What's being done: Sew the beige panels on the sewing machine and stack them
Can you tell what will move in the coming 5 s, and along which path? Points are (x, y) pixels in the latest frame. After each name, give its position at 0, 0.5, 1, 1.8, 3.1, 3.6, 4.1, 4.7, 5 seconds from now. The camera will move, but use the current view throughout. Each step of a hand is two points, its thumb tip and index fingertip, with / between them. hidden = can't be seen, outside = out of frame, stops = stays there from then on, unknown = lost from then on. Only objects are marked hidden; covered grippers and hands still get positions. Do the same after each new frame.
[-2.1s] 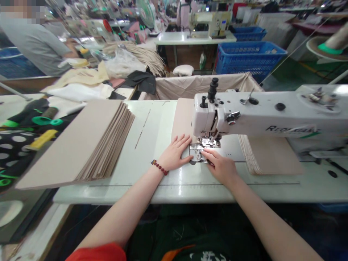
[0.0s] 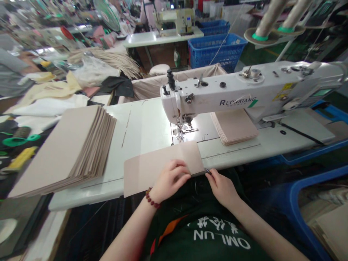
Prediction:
beige panel: (162, 167) (151, 157) (52, 148) (58, 148) stops
beige panel: (235, 123) (235, 123) (215, 147) (176, 192) (174, 168) (174, 165) (172, 156) (170, 141) (169, 135)
thread snips: (208, 173) (217, 162) (204, 162) (180, 161) (184, 143) stops
left hand: (186, 174)/(188, 170) (127, 164)/(122, 170) (44, 135)/(30, 144) (181, 175)/(184, 161) unknown
right hand: (208, 175)/(209, 178) (213, 161)/(213, 158) unknown

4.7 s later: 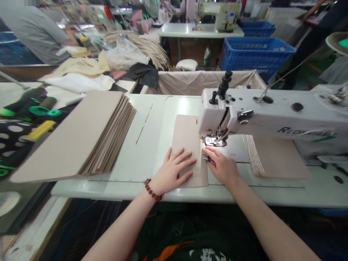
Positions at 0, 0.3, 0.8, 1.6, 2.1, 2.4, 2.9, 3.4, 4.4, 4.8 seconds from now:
beige panel: (190, 149) (190, 142) (189, 132) (189, 119) (189, 118) (189, 118) (189, 119) (161, 162) (178, 186) (179, 187)
thread snips: (208, 159) (209, 160) (209, 160) (211, 161) (211, 161) (210, 161) (210, 160) (209, 160) (225, 208) (226, 204)
left hand: (191, 173)/(197, 160) (191, 174)/(198, 160) (193, 170)/(199, 156) (196, 154)/(199, 139) (196, 154)/(198, 138) (196, 154)/(198, 138) (196, 154)/(195, 135) (155, 173)/(161, 162) (219, 204)/(216, 203) (221, 207)/(216, 208)
right hand: (211, 160)/(203, 149) (211, 160)/(203, 149) (211, 160)/(203, 149) (211, 160)/(204, 149) (211, 160)/(203, 150) (211, 160)/(203, 150) (210, 160)/(204, 150) (213, 163)/(206, 153) (226, 217)/(226, 216) (227, 209)/(228, 214)

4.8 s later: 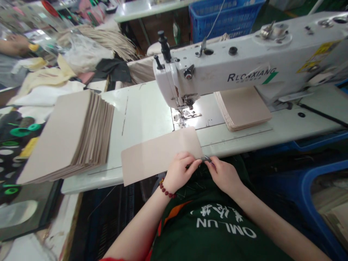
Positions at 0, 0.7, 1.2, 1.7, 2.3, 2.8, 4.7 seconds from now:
beige panel: (161, 155) (162, 153) (161, 154) (159, 156) (159, 156) (158, 156) (59, 133)
thread snips: (207, 159) (214, 155) (211, 156) (198, 148) (197, 148) (201, 146) hidden
left hand: (199, 160)/(197, 163) (196, 155)/(199, 151) (196, 160)/(198, 152) (185, 146)/(187, 146) (185, 147)/(187, 147) (186, 148)/(188, 147) (74, 132)/(57, 123)
right hand: (207, 163)/(210, 167) (210, 159)/(212, 159) (207, 158)/(209, 158) (196, 152)/(197, 151) (195, 152)/(196, 150) (193, 149)/(199, 151) unknown

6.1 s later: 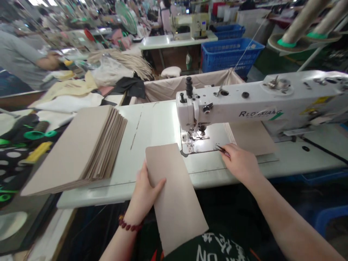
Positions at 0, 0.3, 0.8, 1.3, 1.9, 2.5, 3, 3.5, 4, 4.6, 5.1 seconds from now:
beige panel: (174, 194) (173, 192) (183, 179) (183, 175) (181, 172) (178, 158) (178, 145) (176, 134) (173, 126) (173, 119) (173, 119)
thread snips: (223, 152) (190, 151) (196, 152) stops
left hand: (165, 177)/(153, 159) (169, 177)/(171, 160) (184, 167)/(185, 149) (184, 167)/(185, 149) (180, 160)/(183, 149) (180, 161)/(183, 149) (180, 162)/(184, 151) (180, 166)/(185, 154) (182, 158)/(185, 146) (183, 149)/(184, 136) (183, 149)/(182, 135)
right hand: (220, 152)/(218, 149) (193, 152)/(183, 143) (199, 152)/(191, 144) stops

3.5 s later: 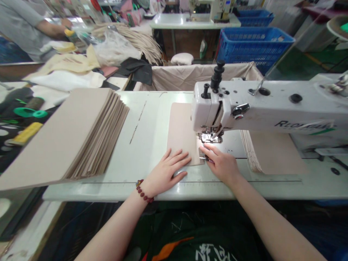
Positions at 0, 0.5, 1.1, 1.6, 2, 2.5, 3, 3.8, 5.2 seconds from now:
beige panel: (185, 134) (184, 124) (184, 116) (184, 116) (185, 117) (143, 175) (167, 183) (168, 184) (48, 133)
thread snips: (206, 159) (207, 159) (208, 159) (208, 158) (208, 158) (263, 181) (265, 177) (222, 210) (269, 179)
left hand: (186, 173)/(193, 159) (189, 163)/(194, 150) (191, 153)/(194, 138) (190, 152)/(191, 135) (191, 152)/(190, 135) (139, 182)/(142, 168) (160, 187)/(168, 176) (212, 210)/(213, 210) (29, 91)/(28, 108)
right hand: (210, 159)/(201, 147) (210, 159)/(201, 147) (210, 159)/(201, 147) (209, 158)/(201, 148) (210, 158)/(202, 148) (267, 186)/(259, 178) (268, 184)/(261, 173) (222, 218)/(224, 220) unknown

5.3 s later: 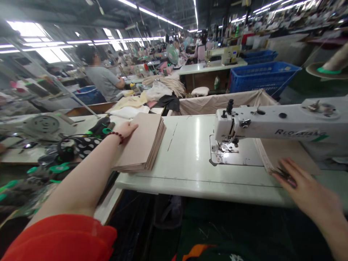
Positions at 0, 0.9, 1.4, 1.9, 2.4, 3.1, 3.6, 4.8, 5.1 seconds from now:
beige panel: (287, 154) (228, 192) (205, 200) (208, 182) (209, 182) (209, 177) (209, 166) (207, 141) (206, 137)
thread snips: (287, 176) (228, 225) (221, 161) (224, 161) (223, 161) (224, 161) stops
left hand: (142, 120)/(132, 129) (236, 195)/(244, 177) (209, 175)/(211, 162) (213, 168)/(217, 156) (214, 168)/(218, 156) (212, 164)/(216, 156) (212, 164)/(216, 157) (213, 167)/(217, 158) (213, 163)/(217, 154)
right hand: (277, 176)/(282, 161) (228, 228)/(220, 225) (225, 161)/(218, 150) (227, 161)/(220, 152) stops

